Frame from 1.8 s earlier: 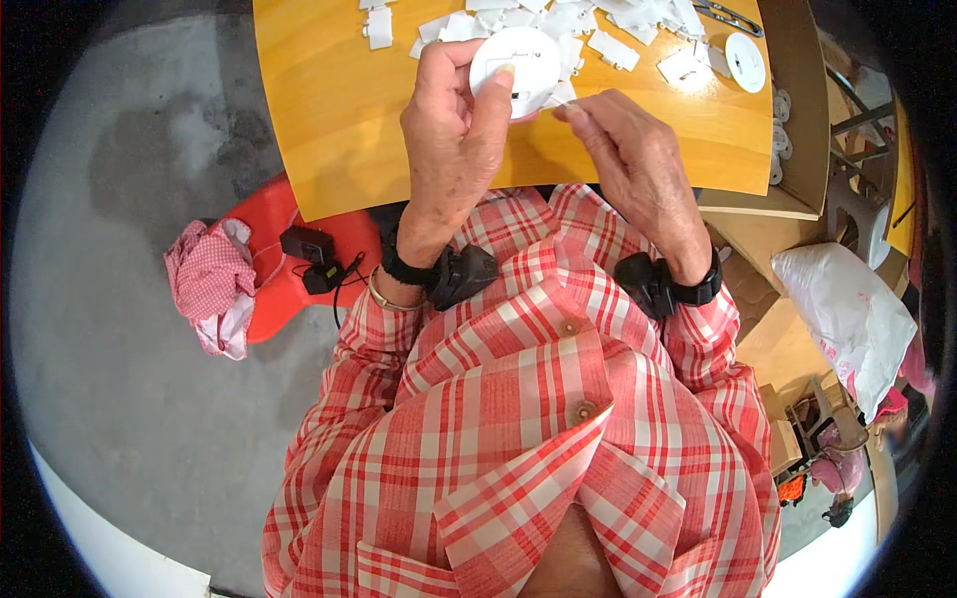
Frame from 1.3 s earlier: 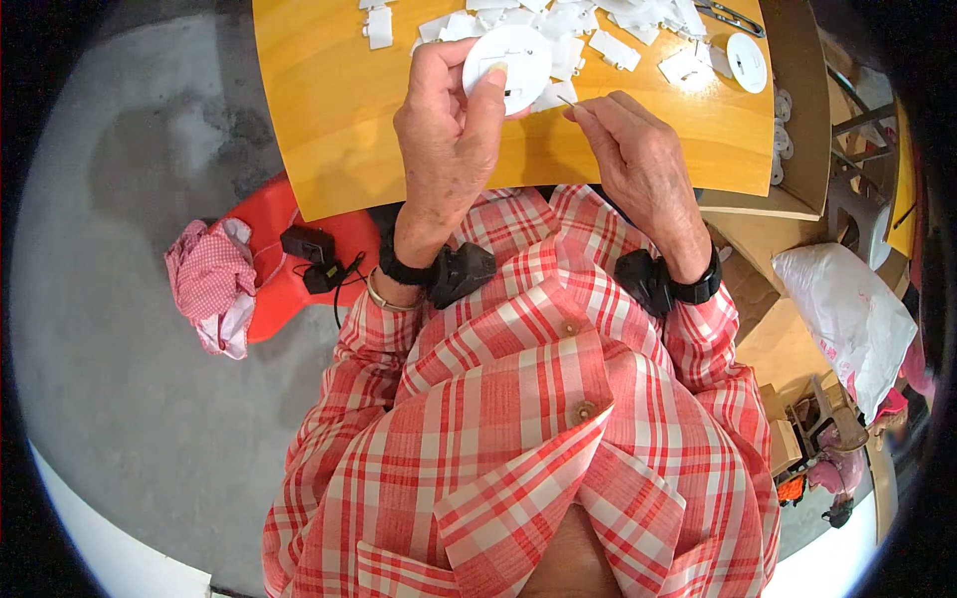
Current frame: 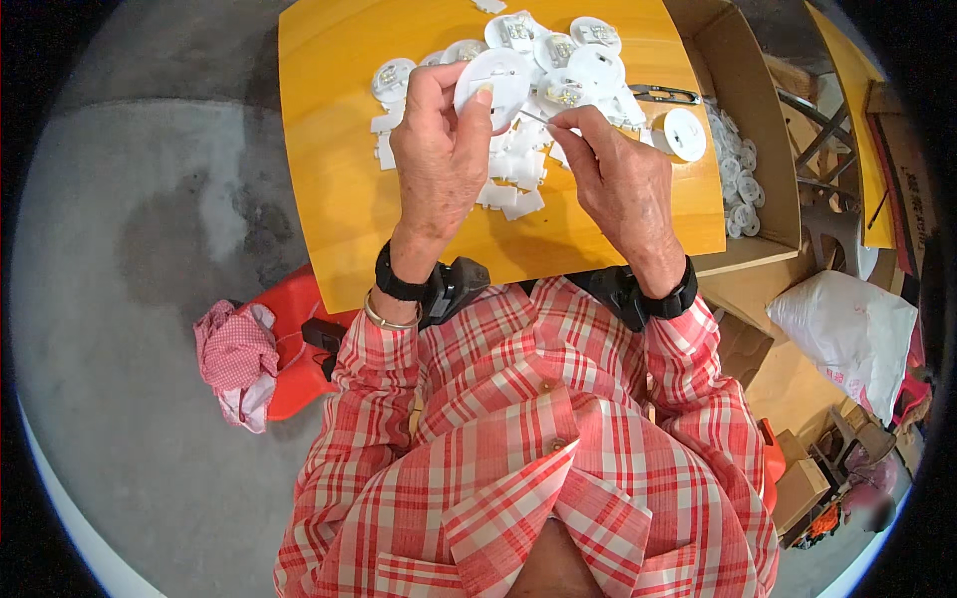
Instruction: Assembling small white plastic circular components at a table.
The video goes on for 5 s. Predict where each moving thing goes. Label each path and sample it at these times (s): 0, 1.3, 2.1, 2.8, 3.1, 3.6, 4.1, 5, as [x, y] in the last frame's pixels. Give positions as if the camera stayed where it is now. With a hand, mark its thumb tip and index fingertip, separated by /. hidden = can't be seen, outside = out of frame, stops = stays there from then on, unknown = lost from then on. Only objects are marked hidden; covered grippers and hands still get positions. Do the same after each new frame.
white round plastic housing: [492, 90] [589, 139] [640, 136] [512, 157] [511, 173] [479, 199] [486, 207] [484, 207]
small black-handled screwdriver: [550, 124] [651, 177] hidden hidden hidden [536, 223] stops
left hand: [489, 96]/[474, 73] [587, 132]/[578, 114] [637, 131]/[629, 113] [506, 158]/[504, 131] [503, 175]/[497, 147] [478, 202]/[475, 177] [486, 206]/[483, 184] [482, 196]/[487, 188]
right hand: [566, 138]/[568, 128] [622, 169]/[631, 150] [743, 173]/[746, 174] [627, 167]/[621, 149] [534, 181]/[540, 155] [495, 208]/[499, 173] [501, 219]/[501, 178] [501, 218]/[499, 182]

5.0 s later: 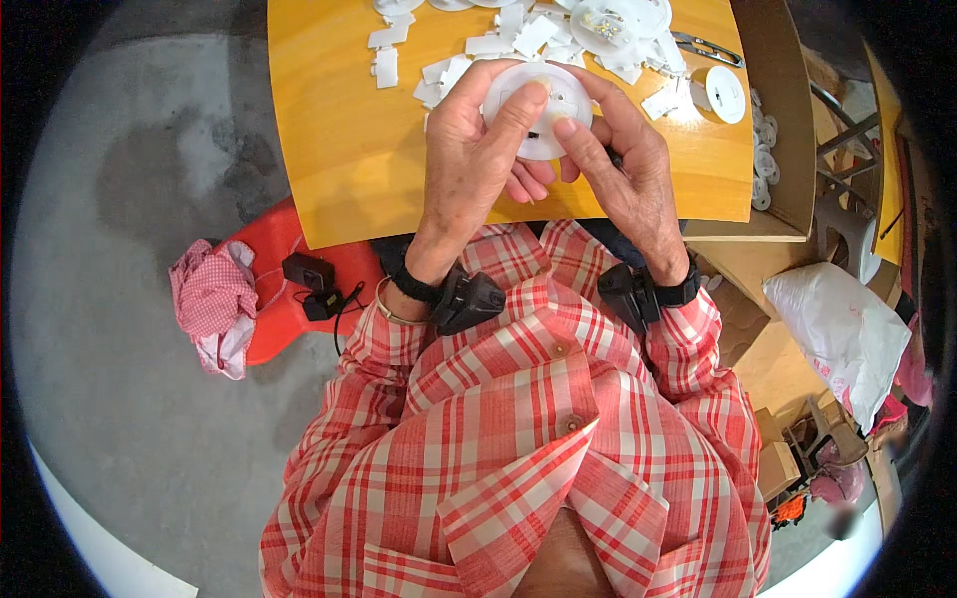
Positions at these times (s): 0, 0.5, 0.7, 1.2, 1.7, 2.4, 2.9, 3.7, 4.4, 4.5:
white round plastic housing: [537, 111] [544, 111] [542, 114] [537, 120] [521, 129] [530, 128] [532, 130] [529, 135] [521, 141] [520, 141]
small black-handled screwdriver: [613, 155] [623, 153] [617, 160] [612, 164] [624, 131] [599, 154] [587, 147] [561, 136] [552, 143] [551, 143]
left hand: [543, 89]/[542, 85] [535, 101]/[538, 88] [547, 115]/[540, 89] [548, 123]/[536, 93] [537, 134]/[527, 108] [538, 135]/[539, 105] [536, 137]/[541, 106] [540, 143]/[541, 117] [533, 148]/[535, 122] [533, 147]/[534, 121]
right hand: [562, 129]/[560, 80] [574, 114]/[561, 82] [569, 126]/[560, 92] [563, 138]/[557, 95] [605, 152]/[599, 127] [588, 161]/[600, 157] [585, 155]/[585, 141] [598, 175]/[575, 141] [579, 155]/[562, 169] [582, 156]/[566, 169]

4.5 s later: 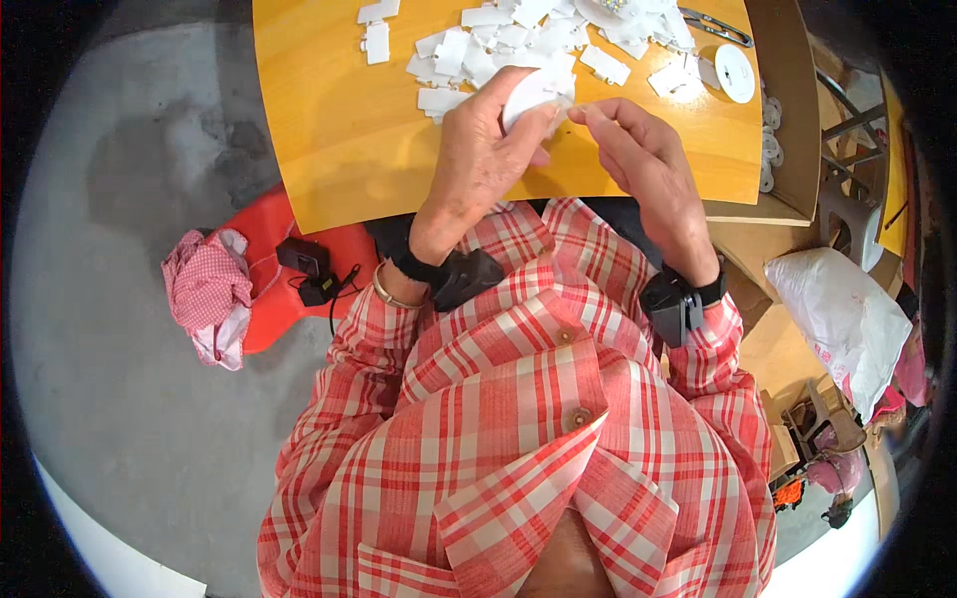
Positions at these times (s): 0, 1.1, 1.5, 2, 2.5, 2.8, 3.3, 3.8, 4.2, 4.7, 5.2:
white round plastic housing: [531, 100] [596, 77] [630, 55] [566, 80] [610, 132] [638, 95] [686, 105] [773, 264] [703, 276] [690, 289] [679, 281]
small black-handled screwdriver: [568, 103] [680, 105] [748, 117] [681, 126] [698, 173] [709, 124] hidden hidden hidden hidden hidden
white round plastic housing: hidden outside outside outside outside outside outside outside outside outside [417, 41]
left hand: [547, 107]/[547, 78] [614, 46]/[603, 47] [660, 20]/[631, 30] [583, 33]/[582, 54] [619, 96]/[615, 113] [634, 68]/[629, 76] [562, 42]/[562, 30] outside outside [145, 27]/outside [256, 52]/[336, 12]
right hand: [604, 119]/[585, 134] [618, 94]/[634, 42] [676, 88]/[673, 33] [590, 105]/[607, 57] [633, 135]/[644, 117] [665, 98]/[660, 89] [730, 116]/[722, 97] [779, 273]/[769, 266] [736, 272]/[726, 270] [714, 249]/[703, 246] [700, 280]/[690, 278]

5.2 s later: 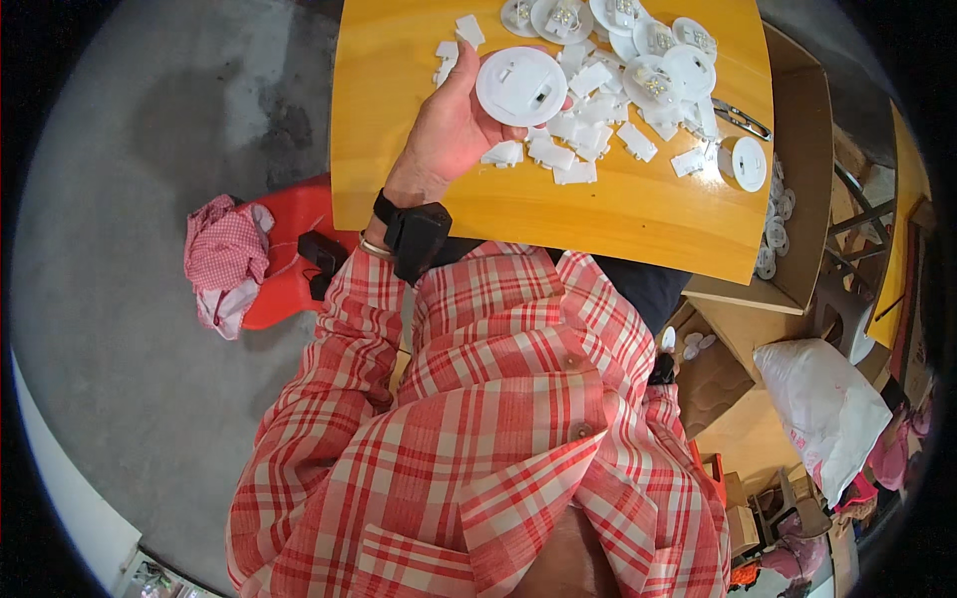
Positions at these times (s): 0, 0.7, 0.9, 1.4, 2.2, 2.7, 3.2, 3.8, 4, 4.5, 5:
white round plastic housing: [520, 87] [571, 124] [582, 144] [612, 178] [600, 173] [598, 176] [617, 186] [616, 184] [608, 182] [620, 166] [624, 178]
left hand: [473, 51]/[532, 56] [599, 135]/[598, 113] [611, 155]/[612, 133] [643, 198]/[646, 169] [642, 181]/[632, 163] [640, 182]/[631, 166] [646, 206]/[648, 175] [649, 199]/[647, 172] [642, 197]/[639, 168] [663, 163]/[658, 143] [666, 165]/[659, 143]
right hand: [686, 341]/[678, 338] [701, 341]/[695, 338] [758, 311]/[754, 303] [648, 196]/[653, 169] [634, 202]/[640, 177] [635, 204]/[637, 181] [657, 196]/[653, 185] [656, 190]/[653, 178] [647, 202]/[648, 178] [671, 176]/[672, 151] [675, 177]/[672, 154]

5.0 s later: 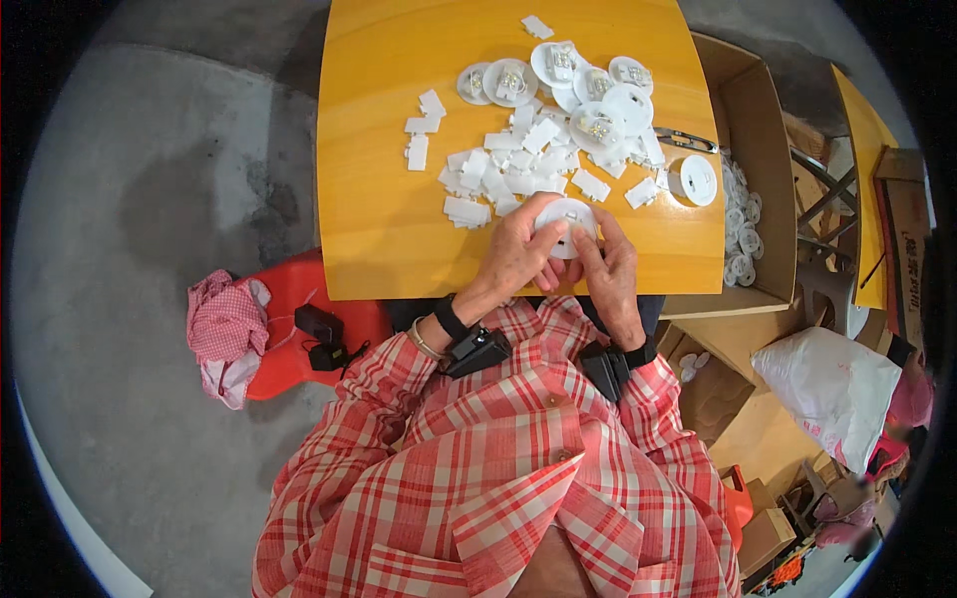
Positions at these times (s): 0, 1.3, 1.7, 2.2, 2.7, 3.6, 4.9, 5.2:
small black-handled screwdriver: hidden hidden hidden hidden hidden hidden [603, 230] [573, 237]
white round plastic housing: [565, 227] [628, 238] [612, 241] [754, 311] [681, 340] hidden hidden hidden
white round plastic housing: [510, 82] [487, 80] [505, 131] [540, 209] [570, 240] [562, 231] [539, 235] [530, 240]
white rectangular battery cover: [641, 191] [641, 191] [641, 191] [641, 191] [641, 191] [641, 191] [571, 214] [537, 226]
left hand: [566, 224]/[564, 203] [471, 87]/[477, 58] [456, 132]/[503, 112] [518, 198]/[551, 196] [558, 227]/[581, 226] [545, 216]/[576, 216] [512, 226]/[542, 223] [500, 229]/[528, 222]
right hand: [578, 231]/[577, 209] [640, 243]/[629, 225] [624, 245]/[616, 228] [751, 317]/[748, 317] [685, 344]/[678, 346] [682, 217]/[680, 198] [577, 226]/[576, 221] [544, 241]/[548, 233]

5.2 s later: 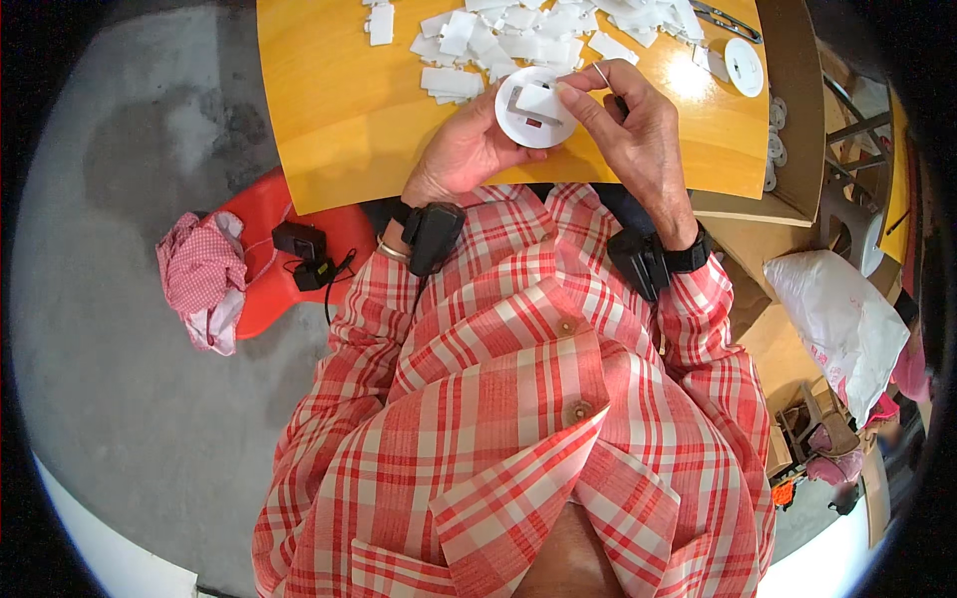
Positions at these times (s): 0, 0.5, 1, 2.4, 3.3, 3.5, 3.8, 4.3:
small black-handled screwdriver: [616, 96] [640, 98] [641, 118] [621, 103] [618, 108] [621, 110] stops
white round plastic housing: [537, 108] [538, 110] [543, 100] [549, 105] [553, 113] [557, 113] [560, 112] [565, 112]
white rectangular battery cover: [541, 103] [578, 80] [584, 129] [546, 110] stops
left hand: [487, 84]/[534, 77] [487, 94]/[534, 77] [495, 107]/[528, 61] [504, 99]/[545, 74] [508, 104]/[549, 80] [510, 103]/[552, 81] [513, 100]/[556, 81] [527, 92]/[561, 78]
right hand: [566, 98]/[572, 88] [596, 80]/[595, 74] [606, 117]/[595, 119] [579, 101]/[587, 87] [575, 107]/[580, 93] [578, 107]/[582, 93] [580, 107]/[581, 91] [585, 110]/[588, 96]

